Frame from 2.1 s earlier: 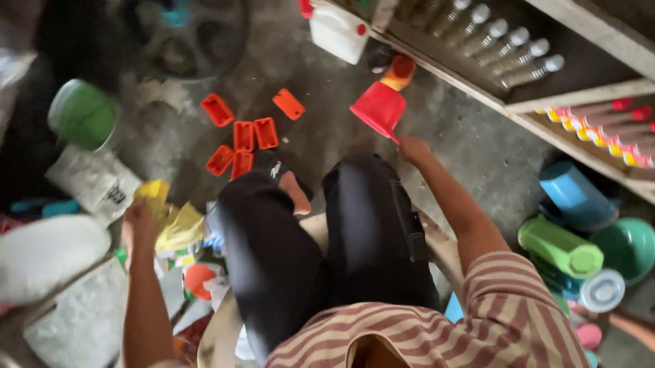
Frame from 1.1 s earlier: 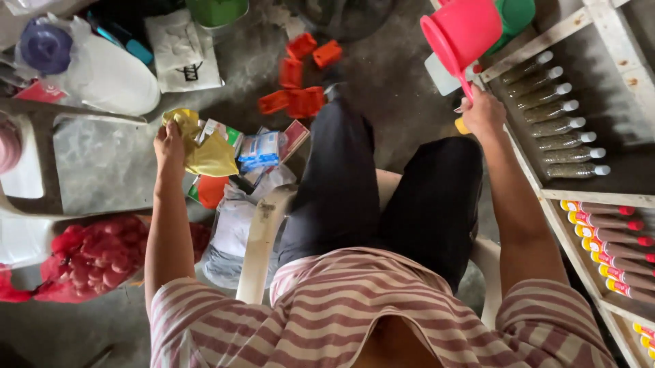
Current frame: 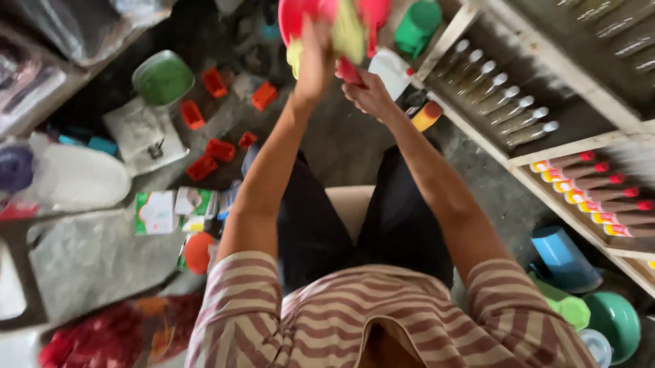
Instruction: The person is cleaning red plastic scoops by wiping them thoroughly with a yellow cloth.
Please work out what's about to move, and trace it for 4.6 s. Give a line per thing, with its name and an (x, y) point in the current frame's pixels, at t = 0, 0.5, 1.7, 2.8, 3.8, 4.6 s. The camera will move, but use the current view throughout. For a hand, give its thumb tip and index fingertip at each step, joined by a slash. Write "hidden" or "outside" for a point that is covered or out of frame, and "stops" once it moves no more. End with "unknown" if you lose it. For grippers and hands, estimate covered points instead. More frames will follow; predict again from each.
red plastic scoop: (330, 20) (365, 6) (356, 38) outside outside (376, 5)
yellow cloth: (338, 36) (340, 82) outside (222, 36) outside outside
left hand: (328, 42)/(333, 16) (341, 59)/(340, 56) (324, 9)/outside (247, 18)/(248, 5) outside outside
right hand: (347, 90)/(344, 85) (389, 35)/(374, 50) (359, 74)/(358, 77) (387, 56)/(395, 63) (367, 75)/(368, 75) (382, 60)/(386, 69)

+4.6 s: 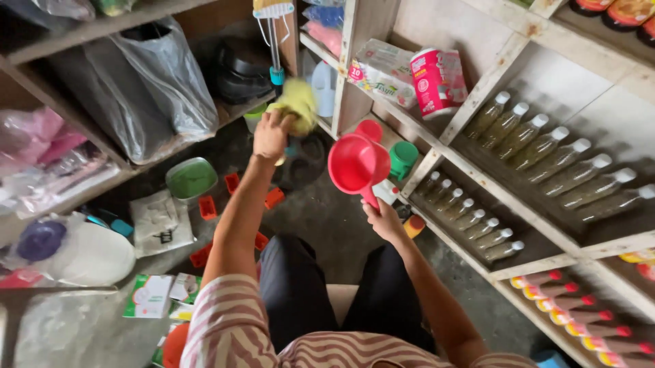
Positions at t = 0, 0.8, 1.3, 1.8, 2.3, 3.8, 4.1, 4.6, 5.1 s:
red plastic scoop: (358, 164) (347, 147) (344, 144) (350, 136) (350, 137) (387, 97) (397, 99) (362, 117) (359, 137)
yellow cloth: (294, 105) (337, 138) (338, 127) (340, 114) (350, 146) (337, 175) (279, 131) (366, 109) (353, 140)
left hand: (286, 123)/(292, 126) (349, 169)/(351, 149) (330, 125)/(343, 133) (364, 130)/(363, 126) (348, 128)/(352, 141) (327, 144)/(328, 143) (275, 122)/(275, 115) (356, 125)/(361, 106) (353, 141)/(351, 126)
right hand: (362, 200)/(365, 205) (356, 192)/(359, 197) (349, 202)/(351, 196) (357, 193)/(363, 187) (371, 191)/(373, 179) (390, 163)/(397, 155) (399, 158)/(398, 157) (368, 174)/(367, 170) (356, 187)/(358, 189)

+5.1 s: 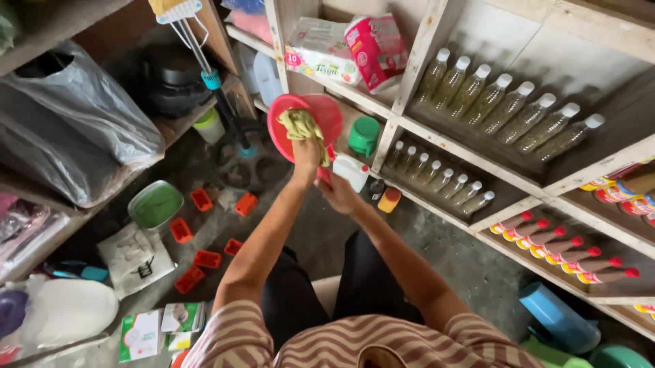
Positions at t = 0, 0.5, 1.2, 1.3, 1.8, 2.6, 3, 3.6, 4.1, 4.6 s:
red plastic scoop: (305, 127) (314, 120) (335, 116) (324, 125) (306, 154) (324, 122) (315, 146) (304, 140) (333, 101) (332, 125)
yellow cloth: (303, 129) (303, 131) (267, 147) (263, 133) (296, 90) (263, 114) (321, 104) (299, 84) (304, 133) (278, 105)
left hand: (302, 130)/(297, 114) (329, 136)/(317, 124) (262, 139)/(259, 137) (263, 136)/(263, 132) (304, 126)/(289, 106) (263, 135)/(264, 116) (316, 118)/(315, 99) (285, 105)/(285, 94) (300, 145)/(299, 138) (288, 120)/(277, 107)
right hand: (314, 179)/(318, 179) (320, 182)/(322, 178) (346, 165)/(346, 159) (349, 164)/(347, 162) (341, 178)/(337, 169) (355, 158)/(350, 155) (347, 169)/(343, 165) (342, 168)/(335, 172) (339, 156)/(337, 161) (348, 164)/(341, 169)

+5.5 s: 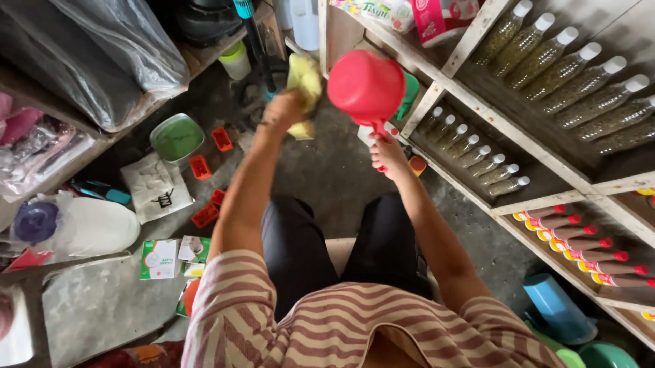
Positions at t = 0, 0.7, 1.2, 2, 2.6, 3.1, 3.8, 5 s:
red plastic scoop: (366, 87) (368, 104) (347, 117) (339, 95) (338, 88) (361, 136) (405, 106) (377, 114)
yellow cloth: (303, 90) (268, 97) (362, 105) (358, 98) (308, 50) (373, 74) (377, 67) (388, 95)
left hand: (308, 112)/(300, 96) (262, 72)/(281, 67) (355, 89)/(367, 85) (360, 118)/(369, 101) (326, 73)/(326, 74) (362, 84)/(357, 93) (384, 87)/(373, 71) (385, 120)/(385, 96)
right hand: (378, 133)/(370, 138) (380, 144)/(372, 147) (370, 146)/(364, 148) (372, 148)/(365, 145) (361, 139)/(350, 140) (378, 133)/(385, 127) (421, 87)/(423, 93) (379, 126)/(381, 125)

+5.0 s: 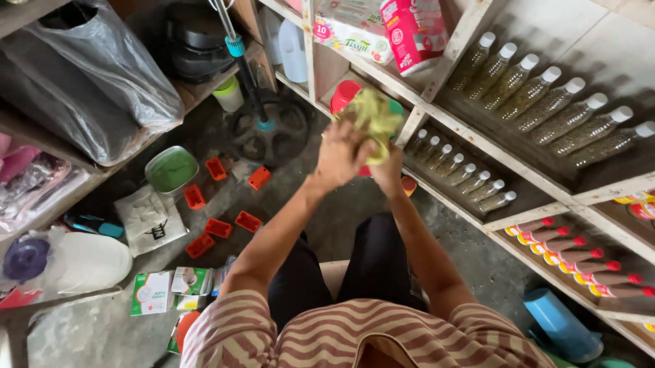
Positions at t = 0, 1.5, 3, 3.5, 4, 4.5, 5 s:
red plastic scoop: (363, 138) (413, 126) (455, 119) (423, 113) (427, 116) (423, 118) (424, 97)
yellow cloth: (372, 121) (322, 117) (210, 113) (352, 107) (351, 107) (314, 108) (363, 107)
left hand: (370, 144)/(369, 122) (317, 129)/(316, 121) (245, 115)/(237, 91) (373, 134)/(368, 112) (363, 122)/(363, 123) (317, 110)/(325, 102) (370, 138)/(365, 117)
right hand: (365, 149)/(368, 148) (453, 121)/(439, 116) (482, 124)/(461, 113) (459, 117)/(438, 106) (458, 121)/(438, 110) (473, 116)/(453, 105) (457, 106)/(436, 96)

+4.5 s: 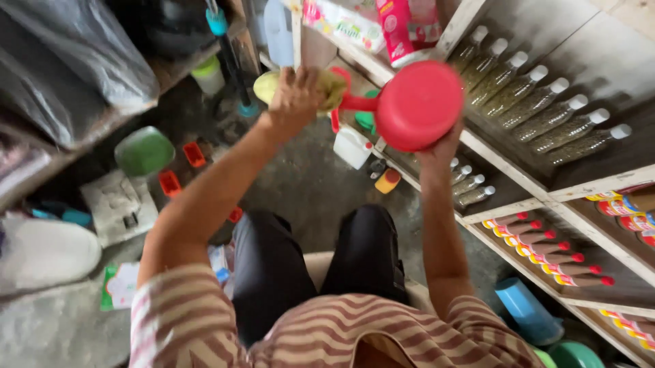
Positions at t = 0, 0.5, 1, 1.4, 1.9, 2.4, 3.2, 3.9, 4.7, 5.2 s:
red plastic scoop: (419, 105) (422, 84) (381, 112) (361, 126) (380, 126) (344, 131) (393, 101) (348, 33) (380, 81) (401, 79)
yellow cloth: (307, 89) (357, 91) (337, 99) (356, 43) (363, 88) (353, 84) (339, 110) (329, 122) (332, 127) (312, 125)
left hand: (309, 91)/(319, 83) (363, 124)/(359, 102) (333, 108)/(333, 102) (353, 80)/(351, 57) (366, 112)/(364, 91) (356, 97)/(347, 101) (341, 129)/(340, 120) (339, 132)/(329, 117) (339, 151)/(327, 123) (315, 150)/(309, 124)
right hand: (469, 106)/(449, 94) (454, 94)/(434, 83) (417, 107)/(401, 107) (398, 111)/(387, 113) (395, 109)/(399, 114) (346, 147)/(361, 144) (438, 93)/(421, 87) (406, 103)/(398, 106) (337, 123)/(339, 111) (362, 110)/(358, 109)

